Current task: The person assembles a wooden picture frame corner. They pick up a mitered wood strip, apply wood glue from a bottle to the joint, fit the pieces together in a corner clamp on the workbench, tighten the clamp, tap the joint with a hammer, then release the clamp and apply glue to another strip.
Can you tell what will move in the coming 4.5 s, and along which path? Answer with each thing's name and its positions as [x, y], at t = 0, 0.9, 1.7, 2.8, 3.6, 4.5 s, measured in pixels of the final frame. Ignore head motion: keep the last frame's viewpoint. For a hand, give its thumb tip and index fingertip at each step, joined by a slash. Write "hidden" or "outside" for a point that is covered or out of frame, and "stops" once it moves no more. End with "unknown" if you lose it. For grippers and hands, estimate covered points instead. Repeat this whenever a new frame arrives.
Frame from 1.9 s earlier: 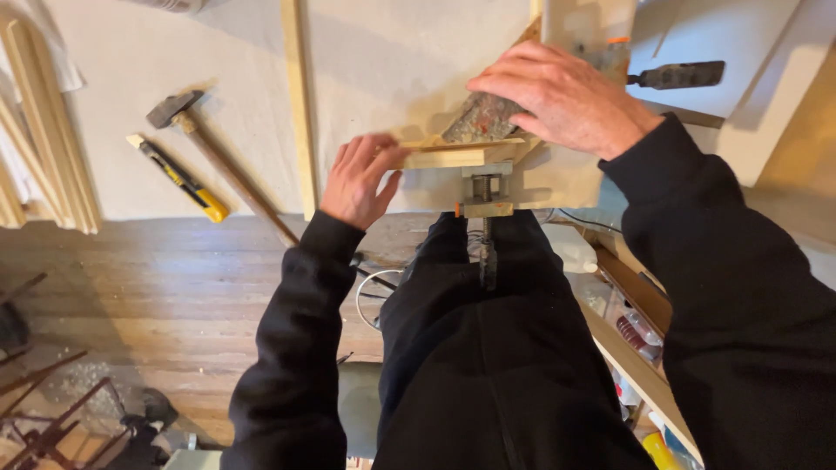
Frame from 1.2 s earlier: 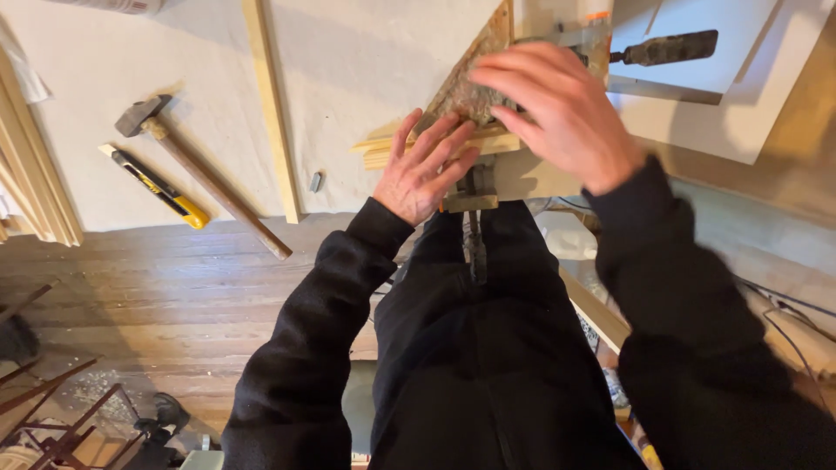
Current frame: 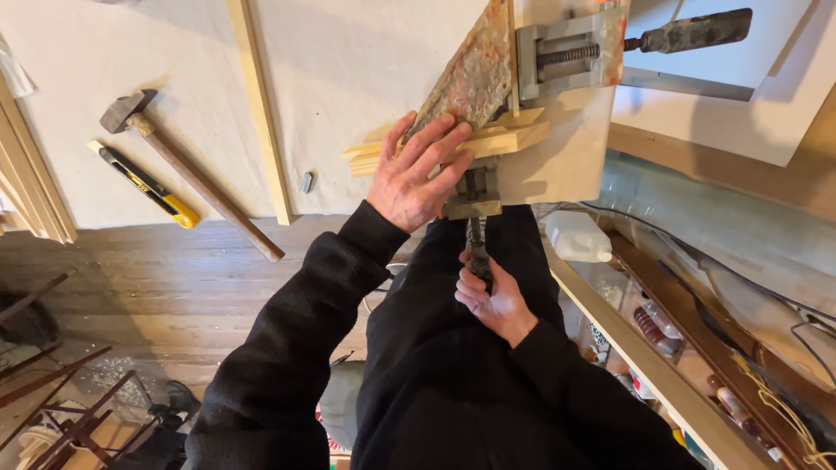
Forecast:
metal corner clamp: [489, 91] [487, 91] [490, 88] [493, 76] [502, 58] [502, 58]
short thick wood strip: [444, 149] [447, 152] [451, 151] [433, 167] stops
short thin mitered wood strip: [486, 128] [485, 128] [490, 126] [410, 154] stops
long thin wood strip: [512, 29] [512, 29] [512, 29] [512, 29] outside [496, 10]
left hand: [449, 177]/[466, 156] [450, 175]/[468, 154] [454, 173]/[471, 152] [506, 181]/[516, 133] [507, 169]/[513, 123] [506, 167]/[511, 129]
right hand: [491, 253]/[466, 261] [487, 260]/[469, 268] [507, 260]/[479, 271] outside outside [545, 2]/outside

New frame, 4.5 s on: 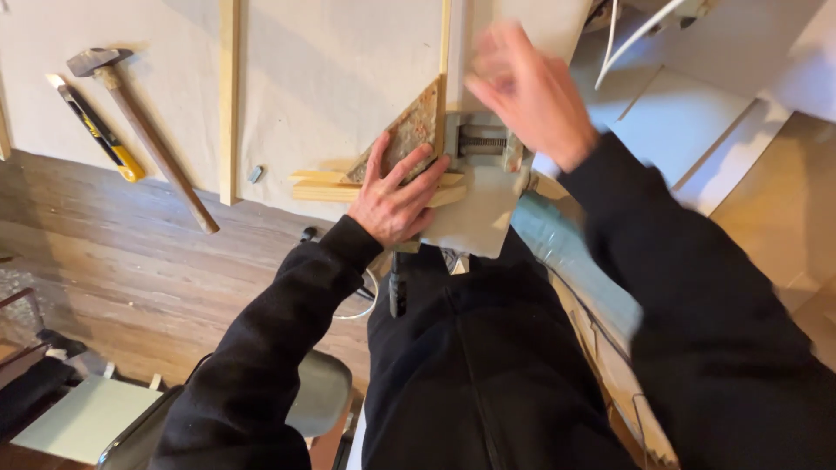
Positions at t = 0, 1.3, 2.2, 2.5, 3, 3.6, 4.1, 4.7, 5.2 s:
metal corner clamp: [425, 128] [422, 136] [420, 130] [423, 134] [427, 134] [448, 127] [433, 130] [427, 137] [398, 146]
short thick wood strip: [366, 193] [366, 193] [366, 193] [366, 193] [366, 193] [434, 189] [426, 189] [428, 192] [374, 194]
short thin mitered wood strip: [345, 179] [345, 179] [345, 179] [345, 179] [345, 179] [438, 176] [432, 175] [432, 179] [385, 179]
left hand: [428, 212]/[436, 180] [424, 213]/[430, 185] [424, 211]/[430, 182] [426, 209]/[432, 180] [430, 215]/[433, 187] [411, 212]/[416, 180] [411, 210]/[418, 178] [411, 209]/[417, 177] [311, 189]/[321, 172]
right hand: [474, 83]/[492, 47] [587, 137]/[578, 139] [577, 128]/[572, 133] [548, 162]/[560, 140] [551, 163]/[568, 156] [413, 280]/[384, 291] [392, 281]/[407, 275] [407, 262]/[441, 245] [403, 213]/[432, 193]

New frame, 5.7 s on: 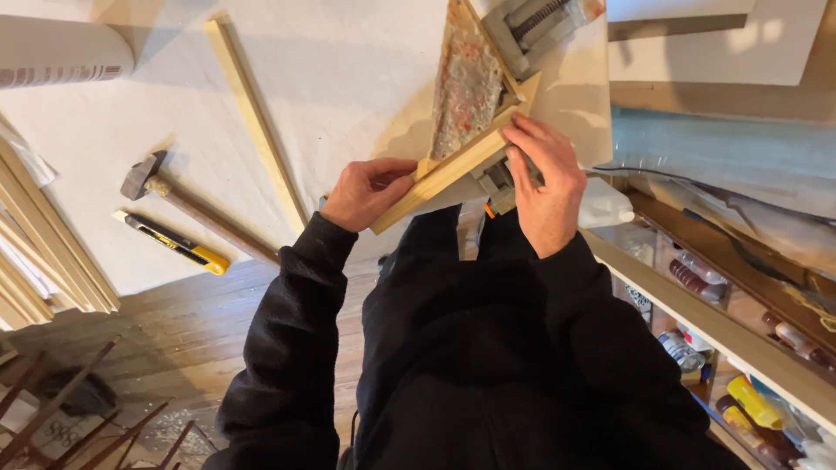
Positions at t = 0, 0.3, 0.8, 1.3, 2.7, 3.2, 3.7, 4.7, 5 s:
short thick wood strip: [447, 174] [441, 175] [437, 174] [430, 174] [427, 163] [410, 163] [419, 164] [421, 157] [407, 165]
short thin mitered wood strip: [473, 138] [469, 138] [466, 138] [461, 135] [454, 120] [433, 125] [445, 125] [442, 123] [427, 131]
left hand: [409, 182]/[413, 168] [406, 179]/[413, 164] [401, 180]/[411, 161] [400, 180]/[406, 161] [391, 171]/[396, 150] [385, 172]/[391, 150] stops
right hand: [513, 150]/[514, 127] [510, 147]/[508, 126] [512, 145]/[511, 125] [512, 109]/[528, 96] [524, 103]/[535, 91] [570, 183]/[568, 178] [496, 87]/[540, 58] [514, 87]/[554, 55] [547, 82]/[560, 87]

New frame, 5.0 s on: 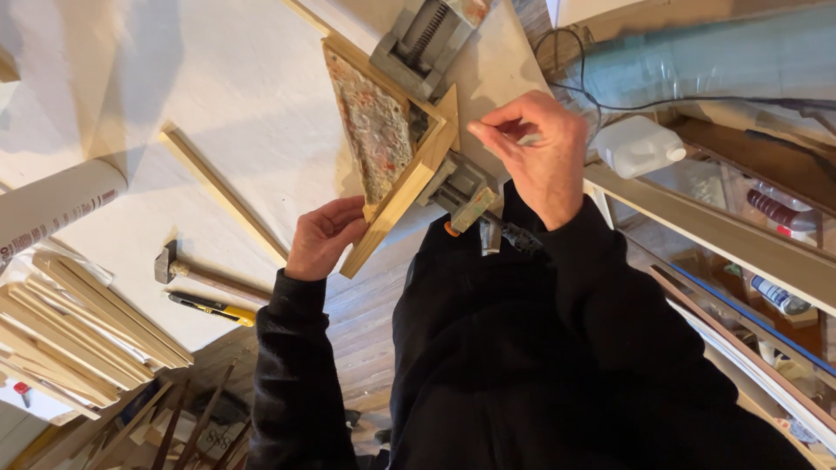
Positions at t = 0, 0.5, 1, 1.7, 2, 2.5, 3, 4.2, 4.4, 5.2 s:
metal corner clamp: [397, 128] [397, 128] [397, 128] [397, 128] [397, 128] [410, 134] [415, 132] [396, 143] stops
short thick wood strip: [396, 200] [405, 203] [399, 205] [402, 212] [403, 218] [405, 203] [406, 204] [409, 213] [407, 212] [414, 185]
short thin mitered wood strip: [408, 163] [418, 165] [414, 165] [417, 173] [422, 175] [418, 163] [420, 165] [431, 172] [423, 172] [423, 148]
left hand: [361, 225]/[364, 201] [366, 225]/[371, 201] [364, 224]/[369, 201] [366, 229]/[372, 208] [369, 227]/[375, 204] [369, 226]/[373, 201] [370, 228]/[374, 203] [367, 231]/[372, 209] [365, 229]/[369, 207] [382, 216]/[381, 187]
right hand: [475, 122]/[490, 124] [466, 112]/[487, 99] [440, 123]/[455, 109] [451, 138]/[451, 126] [533, 237]/[549, 214] [538, 259]/[537, 239] [547, 245]/[530, 267] [477, 234]/[516, 238] [445, 146]/[485, 154] [456, 176]/[457, 142]

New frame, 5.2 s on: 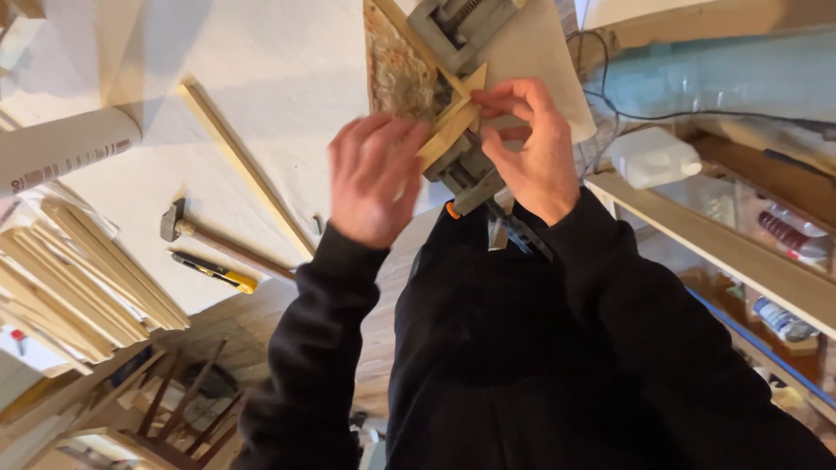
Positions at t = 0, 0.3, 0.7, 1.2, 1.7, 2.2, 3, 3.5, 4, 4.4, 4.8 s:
metal corner clamp: [421, 89] [421, 89] [421, 89] [421, 89] [489, 136] [511, 98] [510, 88] stops
short thick wood strip: [438, 144] [473, 127] [451, 163] [424, 207] stops
short thin mitered wood strip: [451, 110] [488, 92] [469, 132] [446, 182] stops
small strip of metal staples: [317, 223] [317, 223] [317, 223] [317, 223] [317, 223] [317, 223] [345, 267] [383, 363] [409, 358] [447, 333] [387, 232]
single small metal staple: hidden hidden hidden hidden hidden hidden hidden hidden hidden [454, 328] [466, 269]
left hand: [409, 161]/[416, 126] [469, 140]/[479, 103] [511, 115]/[509, 99] [461, 255]/[449, 277] [561, 259]/[560, 280] [553, 230]/[553, 242] [388, 228]/[379, 229] [445, 313]/[447, 299] [454, 332]/[458, 322] [456, 323]/[466, 314] [398, 235]/[387, 229]
right hand: [485, 133]/[492, 96] [522, 153]/[543, 108] [582, 171]/[593, 162] [628, 148]/[609, 192] [619, 44]/[651, 17] [644, 33]/[677, 11] [561, 216]/[552, 202] [441, 324]/[415, 320] [452, 337]/[432, 334] [465, 329]/[454, 325] [470, 269]/[471, 269]

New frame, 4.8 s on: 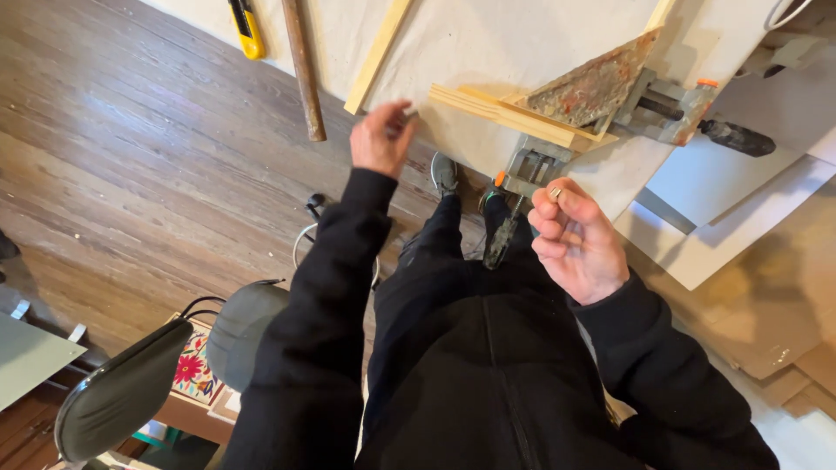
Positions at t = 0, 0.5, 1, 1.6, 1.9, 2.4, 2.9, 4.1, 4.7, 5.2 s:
hammer with wooden handle: [299, 50] [299, 50] [299, 50] [296, 37] [299, 52] [818, 115] [740, 91] [756, 138] [724, 164] [719, 166]
small strip of metal staples: [409, 111] [413, 81] stops
single small metal staple: [555, 195] [512, 208] [476, 229] [474, 230] hidden hidden hidden hidden hidden hidden
left hand: [416, 124]/[411, 108] [445, 154]/[441, 133] [470, 232]/[468, 222] [283, 86]/[281, 88] [301, 120]/[299, 119] [627, 156]/[635, 143] [641, 127]/[646, 115] [640, 120]/[639, 113] [636, 122]/[637, 113] [634, 121]/[632, 116]
right hand: [563, 198]/[559, 199] [535, 204]/[529, 203] [485, 231]/[486, 222] [486, 242]/[481, 223] [498, 214]/[496, 190] [729, 129]/[729, 122] [668, 112]/[695, 110] [723, 152]/[732, 129] [703, 192]/[716, 148] [699, 191]/[710, 146]

